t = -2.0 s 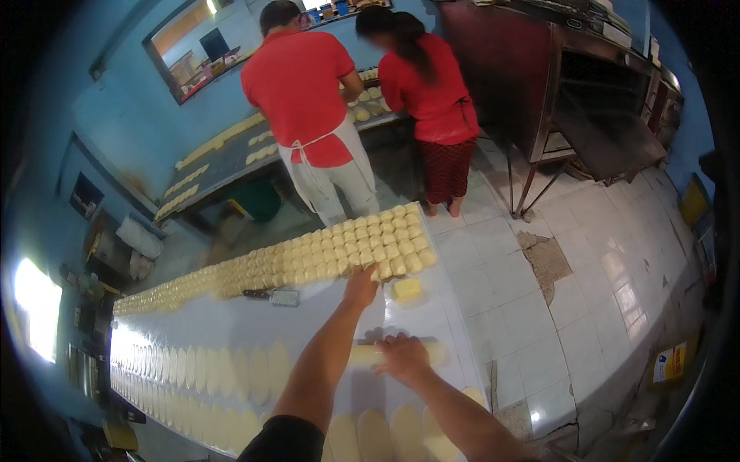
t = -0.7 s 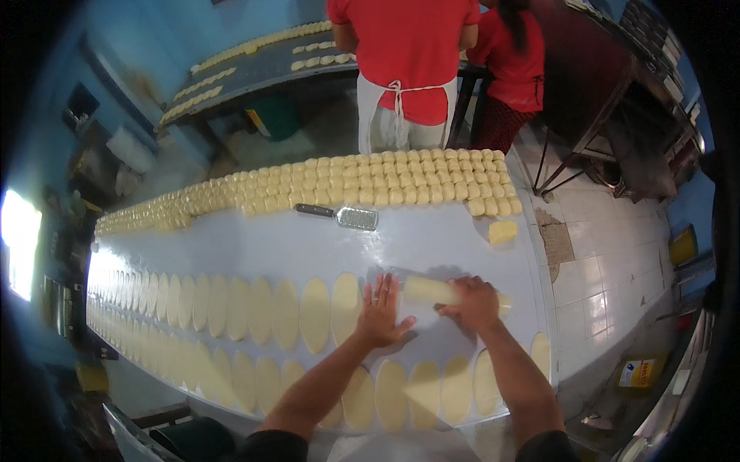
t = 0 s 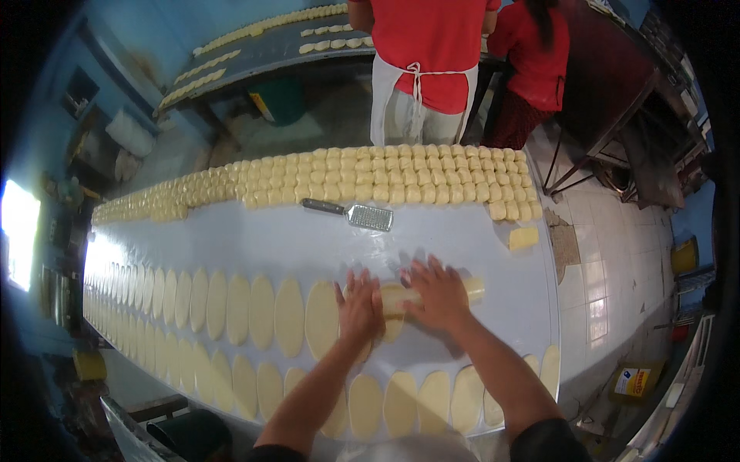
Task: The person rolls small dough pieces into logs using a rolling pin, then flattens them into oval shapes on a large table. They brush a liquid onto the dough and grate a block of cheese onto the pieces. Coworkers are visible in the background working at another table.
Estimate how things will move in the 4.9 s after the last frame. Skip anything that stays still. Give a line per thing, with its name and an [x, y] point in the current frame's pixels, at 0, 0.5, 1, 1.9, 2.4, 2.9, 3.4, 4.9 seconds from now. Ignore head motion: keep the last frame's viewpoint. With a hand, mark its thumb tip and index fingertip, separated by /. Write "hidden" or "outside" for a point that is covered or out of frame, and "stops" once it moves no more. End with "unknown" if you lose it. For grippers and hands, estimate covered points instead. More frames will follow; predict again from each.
cream rolling pin: [421, 296] [421, 294] [426, 353] [495, 312] [488, 308] [499, 300] [461, 312] [456, 348]
pale dough piece: [497, 211] [497, 211] [497, 211] [502, 213] [411, 280] [433, 320] stops
left hand: [376, 294]/[375, 280] [378, 261]/[372, 247] [377, 380]/[368, 356] [490, 218]/[491, 205] [399, 283]/[390, 282] [440, 300]/[419, 277] [403, 314]/[407, 301] [410, 375]/[401, 353]
right hand: [402, 298]/[407, 267] [399, 302]/[409, 278] [419, 374]/[417, 343] [477, 330]/[480, 303] [476, 326]/[482, 298] [483, 310]/[495, 283] [451, 333]/[449, 301] [454, 367]/[456, 336]

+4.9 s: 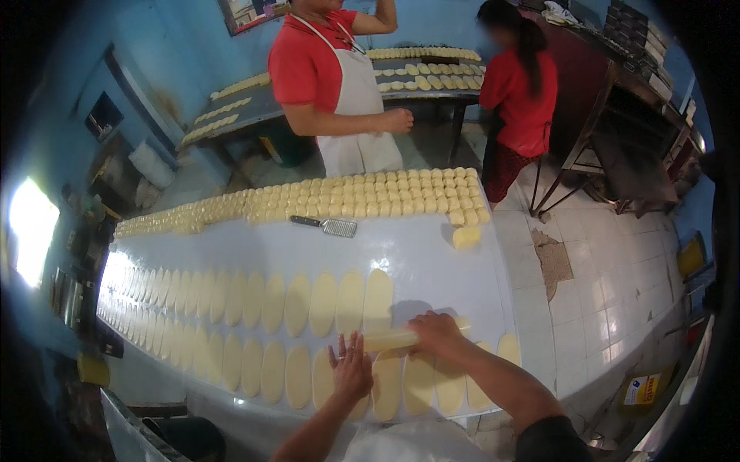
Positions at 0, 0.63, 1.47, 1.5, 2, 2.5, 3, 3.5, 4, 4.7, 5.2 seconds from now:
cream rolling pin: [410, 335] [462, 304] [457, 304] [456, 305] [453, 296] [462, 286] [438, 303] [434, 289] [434, 289] [433, 320] [462, 290]
yellow cheese block: [466, 237] [471, 239] [381, 220] stops
pale dough piece: [457, 217] [457, 217] [460, 225] [459, 226] [373, 269] [390, 295] [408, 320] [412, 311] [410, 300] [410, 302] [408, 292]
left hand: [368, 355]/[360, 334] [469, 251]/[467, 232] [454, 233]/[457, 221] [457, 233]/[460, 221] [375, 269]/[367, 275] [424, 294]/[405, 276] [385, 299]/[389, 290] [398, 288]/[393, 271] [401, 261]/[394, 247] [402, 345]/[394, 322] [424, 323]/[414, 299]
right hand: [410, 353]/[413, 326] [442, 318]/[460, 292] [440, 315]/[455, 294] [441, 315]/[454, 295] [439, 304]/[454, 288] [449, 292]/[465, 279] [435, 319]/[430, 294] [423, 291]/[424, 269] [421, 295]/[429, 273] [435, 339]/[434, 304] [460, 312]/[468, 288]

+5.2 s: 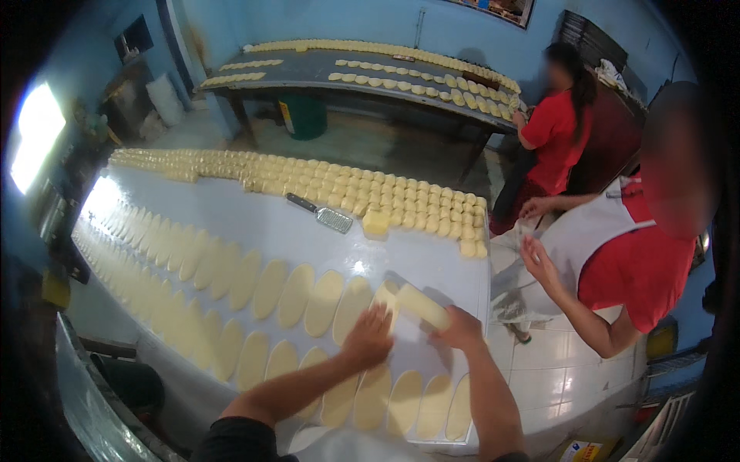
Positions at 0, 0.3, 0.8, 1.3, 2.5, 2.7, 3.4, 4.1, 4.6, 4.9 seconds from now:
cream rolling pin: [437, 315] [482, 368] [495, 439] [492, 424] [436, 322] [437, 300] [436, 329] [435, 323] [492, 325] [515, 411]
pale dough piece: [467, 247] [467, 247] [462, 246] [413, 283] [409, 330] [414, 315] [419, 312] [410, 328] [413, 323] [412, 339]
left hand: [391, 338]/[388, 311] [392, 354]/[378, 337] [450, 253]/[457, 236] [404, 279]/[395, 276] [395, 316]/[397, 311] [401, 267]/[398, 256] [409, 303]/[405, 289] [400, 308]/[397, 289] [417, 313]/[411, 297] [432, 295]/[425, 281]
right hand: [430, 337]/[443, 315] [477, 394]/[483, 375] [486, 451]/[497, 435] [482, 438]/[491, 421] [422, 330]/[428, 306] [426, 284]/[436, 260] [420, 334]/[431, 318] [427, 342]/[437, 306] [478, 336]/[495, 323] [501, 408]/[513, 410]

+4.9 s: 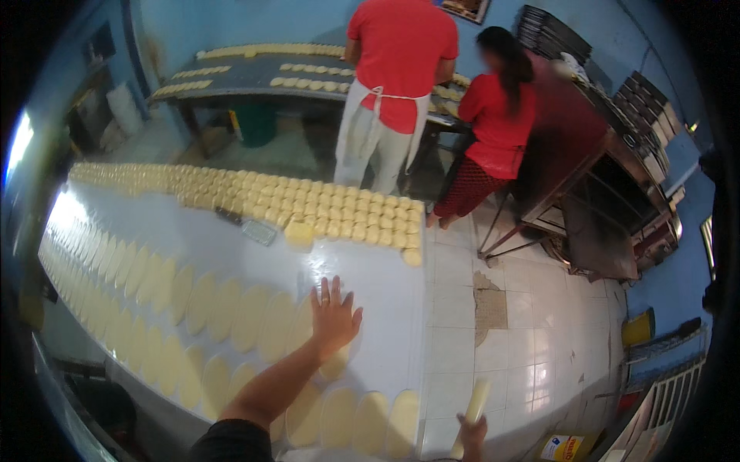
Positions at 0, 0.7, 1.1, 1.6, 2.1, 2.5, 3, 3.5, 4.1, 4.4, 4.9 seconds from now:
cream rolling pin: [472, 418] outside [471, 437] [411, 354] [392, 317] [395, 307] [389, 365] [442, 374] [434, 450] outside [460, 459]
pale dough piece: [412, 256] [364, 300] [360, 336] [358, 342] [366, 336] [368, 333] [366, 338] [366, 337] hidden hidden hidden
pale dough piece: hidden [411, 241] [411, 241] [411, 241] [411, 241] [411, 241] [411, 241] [411, 241] [396, 232] [413, 258] [392, 321]
pale dough piece: hidden hidden hidden hidden [397, 239] [397, 239] [397, 239] [397, 239] [398, 248] [398, 252] [384, 265]
left hand: [360, 309]/[352, 294] [364, 302]/[352, 294] [365, 329]/[346, 314] [349, 323]/[355, 307] [356, 287]/[353, 275] [363, 262]/[356, 249] [352, 358]/[349, 340] [362, 395]/[355, 375] [405, 238]/[397, 231] [411, 265]/[407, 256] [384, 320]/[378, 314]
right hand: [456, 417]/[470, 417] outside [461, 437]/[474, 434] [408, 368]/[414, 342] [379, 301]/[388, 275] [383, 284]/[394, 263] [368, 378]/[381, 355] [434, 391]/[448, 373] outside outside outside/[461, 461]

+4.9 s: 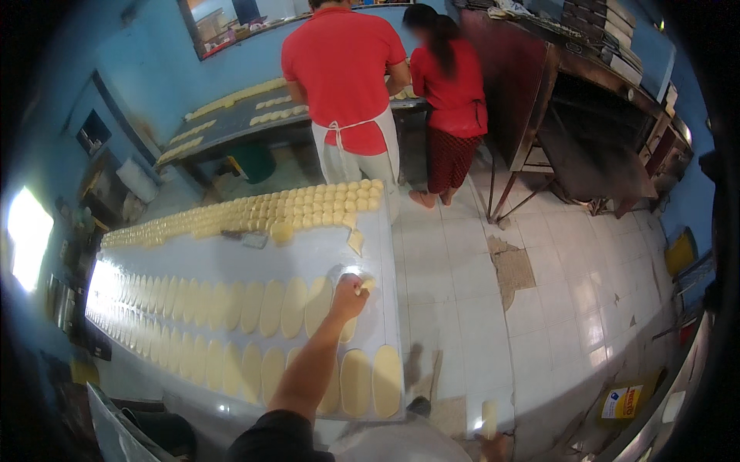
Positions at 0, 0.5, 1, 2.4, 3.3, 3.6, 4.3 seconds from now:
cream rolling pin: [489, 430] [471, 440] [474, 428] [390, 265] [390, 338] [385, 306] [437, 292]
pale dough piece: [367, 285] [365, 305] [367, 306] [374, 299] [373, 310] stops
left hand: [364, 288]/[358, 283] [365, 305]/[363, 299] [361, 300]/[354, 293] [364, 245]/[354, 224] [371, 360]/[362, 338] [370, 317]/[364, 299] [407, 292]/[396, 273]
right hand: [479, 434]/[493, 432] [461, 449]/[474, 448] [460, 436]/[474, 435] [399, 294]/[402, 270] [407, 351]/[402, 323] [407, 326]/[410, 296] [438, 310]/[454, 302]

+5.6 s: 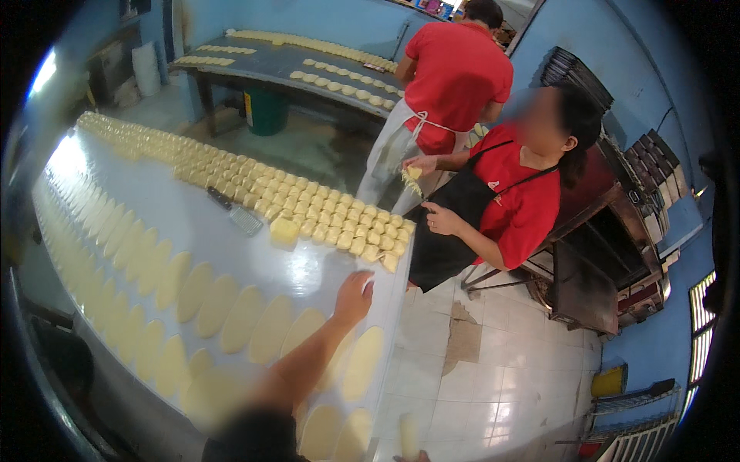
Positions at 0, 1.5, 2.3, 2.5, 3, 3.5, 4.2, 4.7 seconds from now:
cream rolling pin: [408, 441] [346, 286] hidden hidden hidden hidden hidden hidden
left hand: [371, 284]/[371, 273] outside outside unknown
right hand: [398, 458]/[415, 452] [385, 428]/[395, 409] outside/[155, 456] outside/[131, 460] unknown

